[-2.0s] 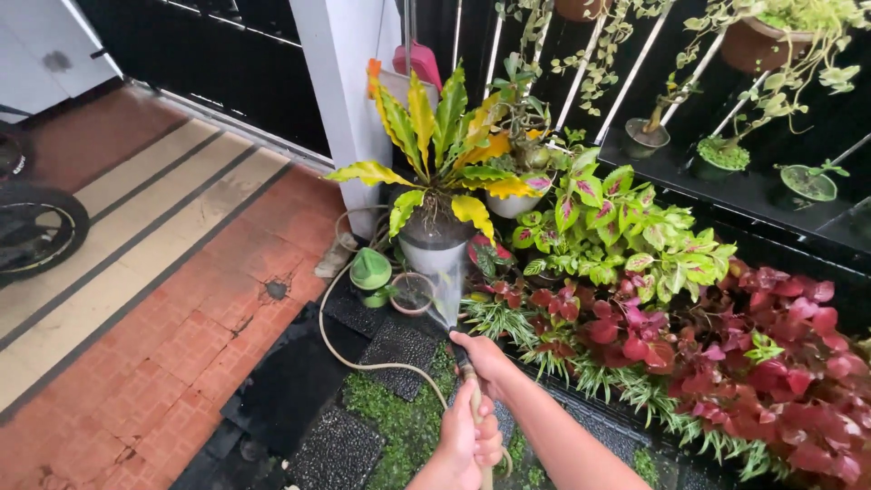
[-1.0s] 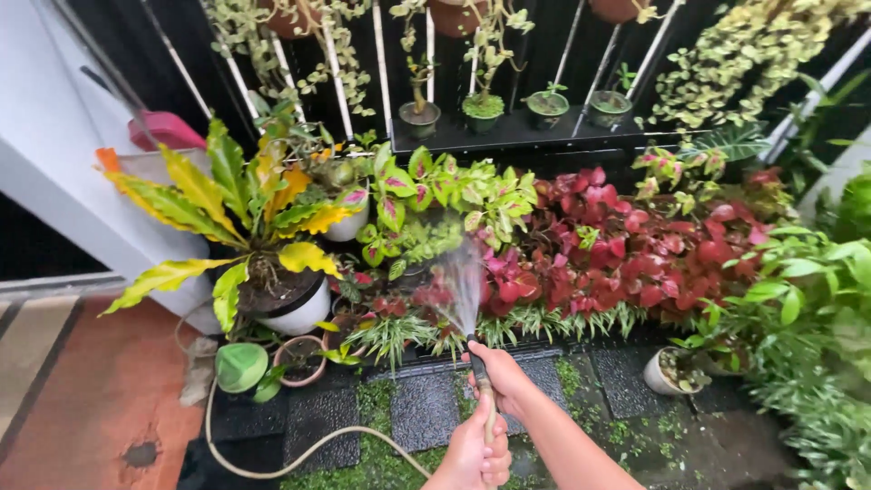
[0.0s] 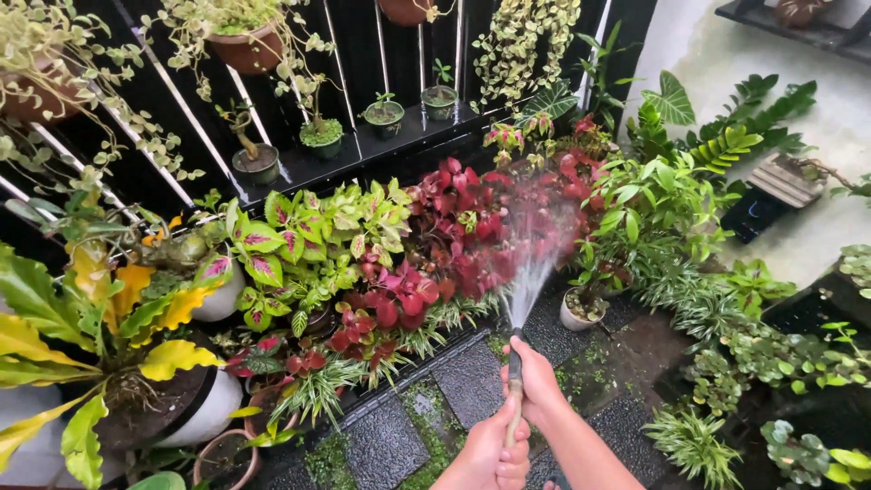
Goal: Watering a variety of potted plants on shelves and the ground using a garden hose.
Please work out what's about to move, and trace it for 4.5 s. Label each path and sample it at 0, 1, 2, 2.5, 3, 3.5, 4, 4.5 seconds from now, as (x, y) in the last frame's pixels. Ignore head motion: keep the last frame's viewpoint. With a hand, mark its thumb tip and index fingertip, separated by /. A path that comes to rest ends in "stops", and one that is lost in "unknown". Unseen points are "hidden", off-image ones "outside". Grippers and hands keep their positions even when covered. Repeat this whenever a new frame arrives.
beige garden hose with dark spray nozzle: (516, 392) (570, 362) (720, 224) (751, 214) (751, 229) (760, 226) (822, 239) (869, 247)
left hand: (512, 396)/(520, 434) (565, 371)/(573, 408) (721, 227)/(750, 265) (758, 213)/(787, 257) (750, 232)/(779, 271) (757, 236)/(788, 274) (813, 249)/(822, 286) (864, 252)/(868, 290)
right hand: (512, 339)/(504, 351) (570, 307)/(555, 315) (698, 142)/(670, 160) (725, 133)/(687, 151) (728, 147)/(695, 165) (736, 150)/(699, 165) (840, 158)/(797, 169) outside/(842, 176)

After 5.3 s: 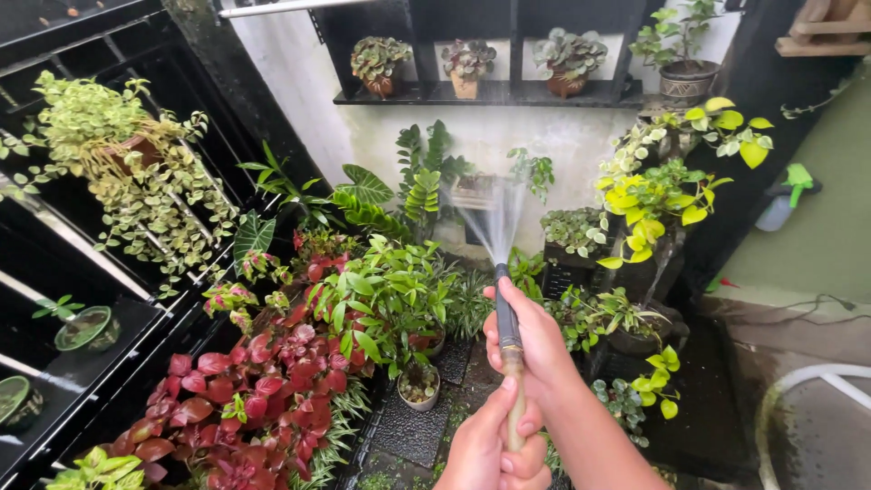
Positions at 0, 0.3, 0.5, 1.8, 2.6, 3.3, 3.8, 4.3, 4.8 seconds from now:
beige garden hose with dark spray nozzle: (513, 367) (536, 364) (548, 358) (496, 303) (480, 257) (544, 149) (555, 132) (560, 104) (559, 101)
left hand: (512, 378)/(523, 431) (535, 374)/(541, 428) (548, 364)/(553, 422) (497, 306)/(495, 347) (474, 256)/(473, 288) (543, 138)/(545, 157) (553, 121)/(561, 140) (557, 99)/(569, 118) (559, 91)/(569, 108)
right hand: (500, 278)/(482, 293) (530, 271)/(508, 283) (543, 261)/(521, 276) (493, 232)/(480, 248) (483, 200)/(475, 216) (543, 114)/(534, 129) (553, 95)/(545, 114) (557, 71)/(546, 88) (554, 65)/(542, 85)

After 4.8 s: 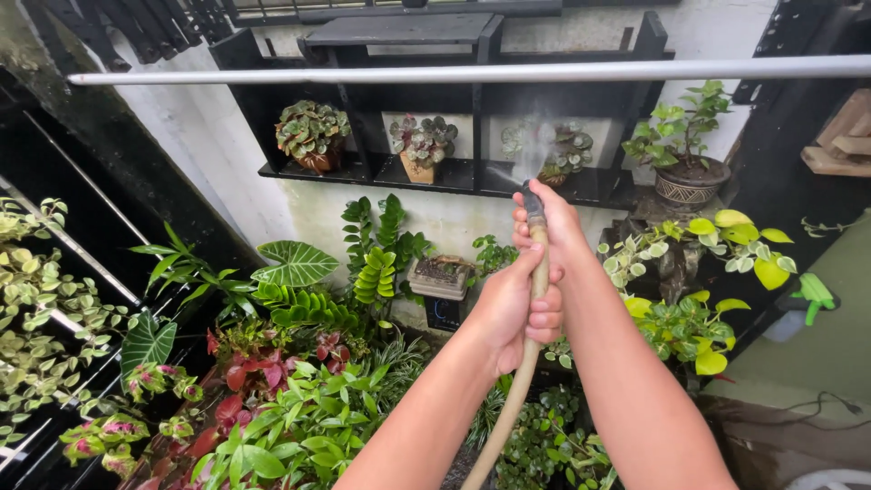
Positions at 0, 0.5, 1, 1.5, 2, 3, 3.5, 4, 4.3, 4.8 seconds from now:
beige garden hose with dark spray nozzle: (539, 240) (458, 240) (441, 231) (434, 241) (415, 203) (361, 131) (340, 148) (299, 351) (278, 433) outside
left hand: (541, 245)/(556, 273) (457, 248)/(473, 261) (437, 237)/(452, 249) (432, 248)/(445, 263) (408, 211)/(426, 227) (344, 114)/(381, 133) (318, 139)/(359, 156) (276, 379)/(303, 388) (247, 487)/outside outside
right hand: (531, 178)/(514, 199) (440, 191)/(431, 211) (422, 190)/(425, 202) (414, 197)/(412, 216) (407, 142)/(400, 174) (356, 30)/(360, 82) (336, 37)/(335, 87) (259, 271)/(265, 297) (252, 339)/(262, 355) (229, 380)/(242, 388)

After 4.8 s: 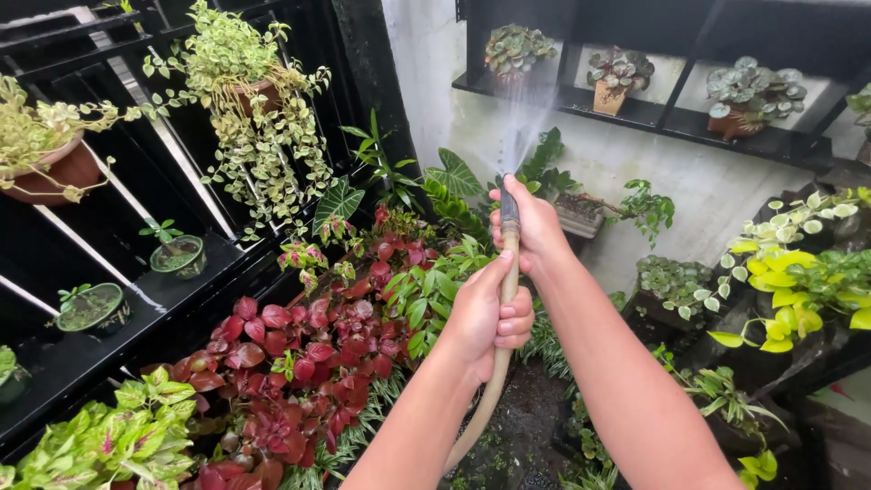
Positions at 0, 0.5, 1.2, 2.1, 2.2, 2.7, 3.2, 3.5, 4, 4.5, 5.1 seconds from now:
beige garden hose with dark spray nozzle: (510, 245) (499, 242) (542, 141) (535, 80) (529, 75) (509, 73) (529, 76) (552, 78) (571, 84) (585, 87) (581, 128)
left hand: (509, 253)/(525, 267) (502, 245)/(518, 260) (552, 134)/(561, 145) (541, 68)/(548, 77) (533, 64)/(540, 73) (507, 59)/(515, 68) (530, 67)/(538, 76) (558, 72)/(565, 80) (580, 74)/(587, 82) (596, 82)/(602, 88) (596, 118)/(606, 124)
right hand: (507, 175)/(493, 195) (492, 181)/(480, 200) (530, 101)/(518, 121) (526, 48)/(515, 67) (521, 44)/(510, 63) (504, 45)/(495, 63) (516, 46)/(510, 66) (533, 50)/(530, 71) (547, 60)/(551, 77) (560, 62)/(561, 81) (543, 101)/(545, 119)

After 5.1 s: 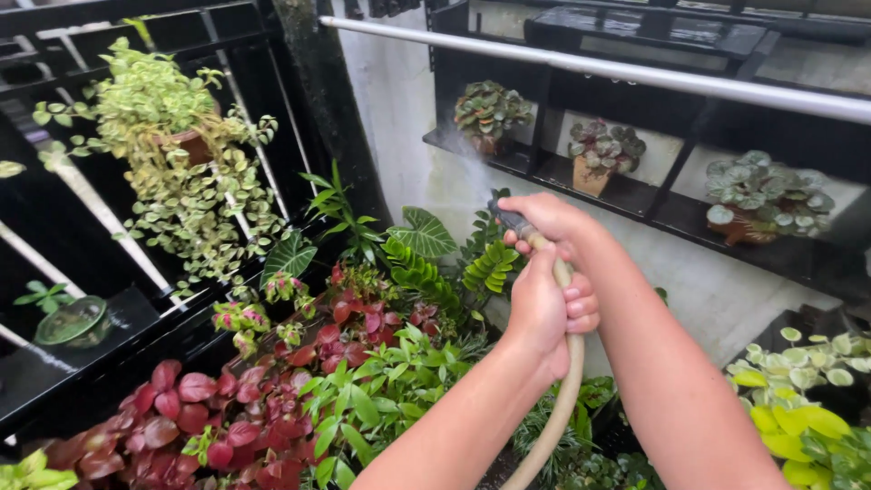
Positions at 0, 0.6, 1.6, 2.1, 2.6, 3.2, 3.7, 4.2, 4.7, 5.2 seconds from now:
beige garden hose with dark spray nozzle: (540, 245) (473, 327) outside outside outside outside (155, 325) (190, 186) (176, 169) (146, 175)
left hand: (553, 247)/(565, 256) (486, 340)/(497, 348) outside outside unknown
right hand: (498, 199)/(505, 216) (424, 272)/(436, 294) outside outside outside outside (138, 255)/(152, 274) (170, 157)/(188, 168) (155, 141)/(176, 154) (135, 139)/(160, 152)

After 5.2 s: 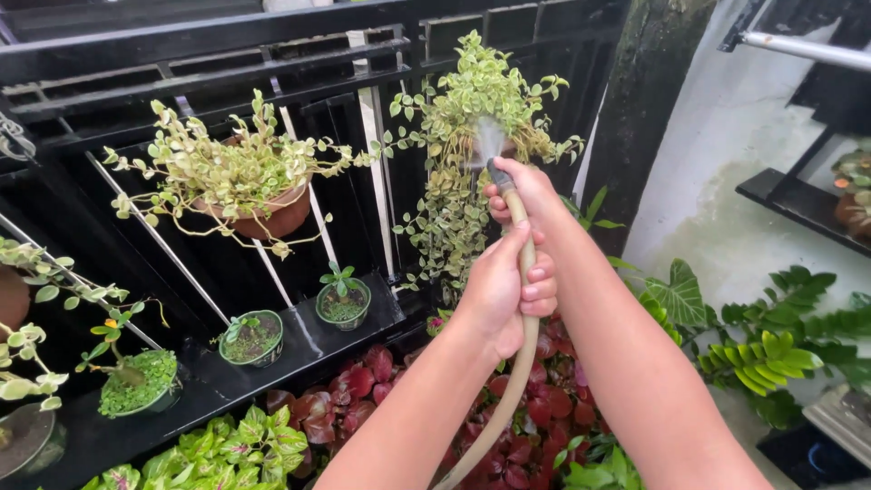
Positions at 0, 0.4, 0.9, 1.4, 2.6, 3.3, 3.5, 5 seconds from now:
beige garden hose with dark spray nozzle: (517, 211) (503, 219) (493, 251) (497, 285) (498, 275) (505, 284) (502, 281) (851, 295)
left hand: (526, 222)/(539, 238) (508, 234)/(521, 251) (499, 275)/(512, 292) (502, 318)/(509, 342) (503, 309)/(507, 329) (508, 315)/(522, 337) (504, 313)/(517, 332) outside
right hand: (492, 158)/(501, 174) (487, 166)/(493, 179) (475, 190)/(482, 204) (479, 218)/(472, 231) (482, 204)/(479, 214) (490, 208)/(483, 218) (492, 209)/(488, 219) (814, 125)/(801, 163)

